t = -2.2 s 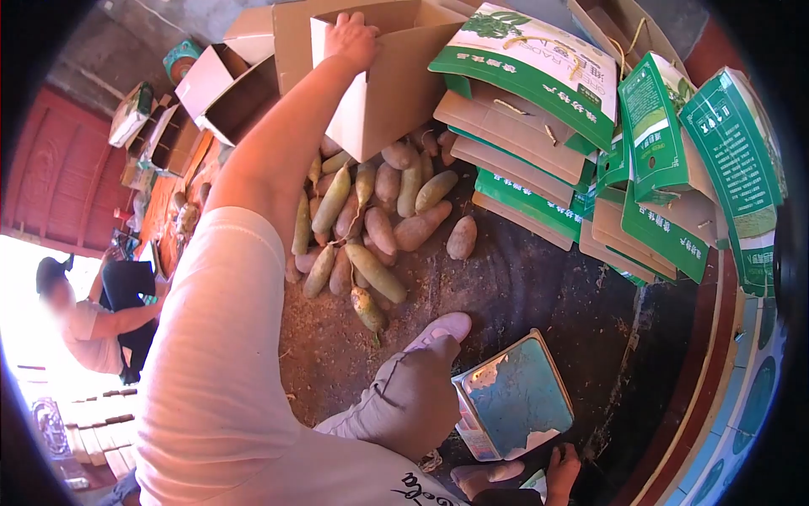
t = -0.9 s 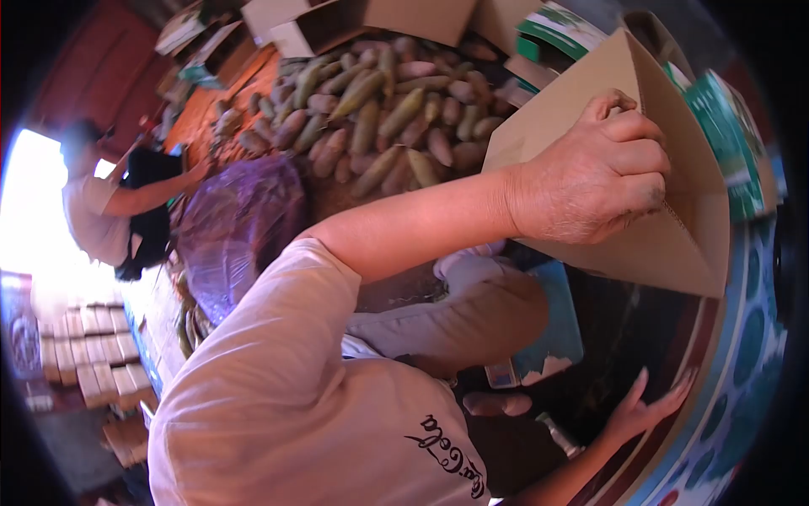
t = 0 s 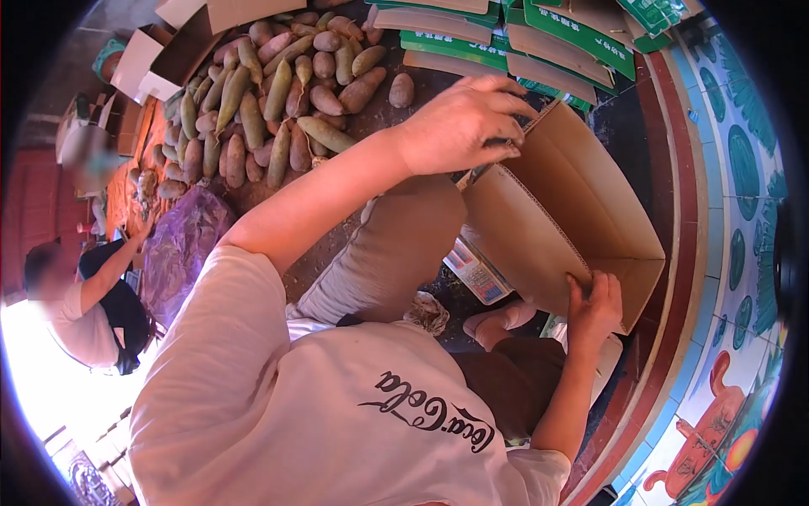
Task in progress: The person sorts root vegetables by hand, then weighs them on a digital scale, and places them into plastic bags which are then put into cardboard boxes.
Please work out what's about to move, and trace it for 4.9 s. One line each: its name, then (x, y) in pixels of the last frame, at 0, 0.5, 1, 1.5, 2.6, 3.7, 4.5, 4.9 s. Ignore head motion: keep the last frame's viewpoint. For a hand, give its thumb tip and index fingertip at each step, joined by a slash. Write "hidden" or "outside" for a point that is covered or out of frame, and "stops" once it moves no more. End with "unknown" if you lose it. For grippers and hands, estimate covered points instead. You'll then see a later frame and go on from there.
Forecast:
translucent white plastic bag: hidden hidden hidden hidden hidden (592, 375) (592, 375) (592, 395)
left hand: (508, 148)/(510, 137) (394, 146)/(395, 136) (393, 160)/(397, 148) (392, 161)/(392, 153) (390, 158)/(391, 147) (470, 158)/(475, 139) (510, 215)/(524, 205) (546, 253)/(560, 246)
right hand: (577, 281)/(598, 275) (561, 282)/(578, 276) (555, 287)/(566, 281) (556, 285)/(569, 279) (613, 311)/(626, 295) (560, 391)/(564, 392) (576, 403)/(579, 402) (603, 415)/(607, 413)

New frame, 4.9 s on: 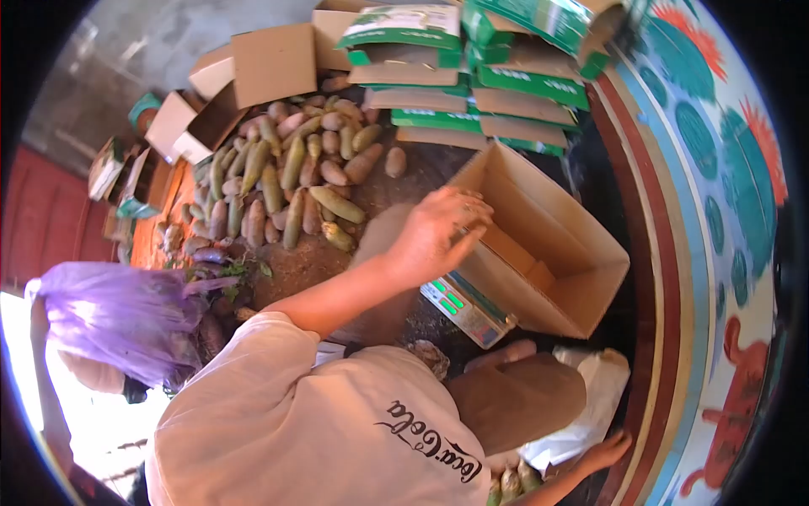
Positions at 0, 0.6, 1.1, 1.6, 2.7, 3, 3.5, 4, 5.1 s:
translucent white plastic bag: (592, 398) (583, 388) (591, 402) (624, 427) (645, 366) (611, 346) (537, 319) (439, 290) (462, 264)
left hand: (477, 230)/(485, 220) (510, 255)/(517, 251) (521, 258)/(523, 254) (627, 401)/(650, 392) (631, 370)/(639, 361) (593, 344)/(610, 319) (507, 347)/(517, 331) (482, 249)/(502, 266) (441, 194)/(448, 207)
right hand: (615, 427)/(620, 425) (566, 414)/(578, 411) (595, 424)/(593, 423) (622, 435)/(624, 433) (592, 392)/(601, 385) (635, 369)/(645, 363) (570, 305)/(579, 290) (550, 292)/(549, 262) (525, 282)/(532, 278)

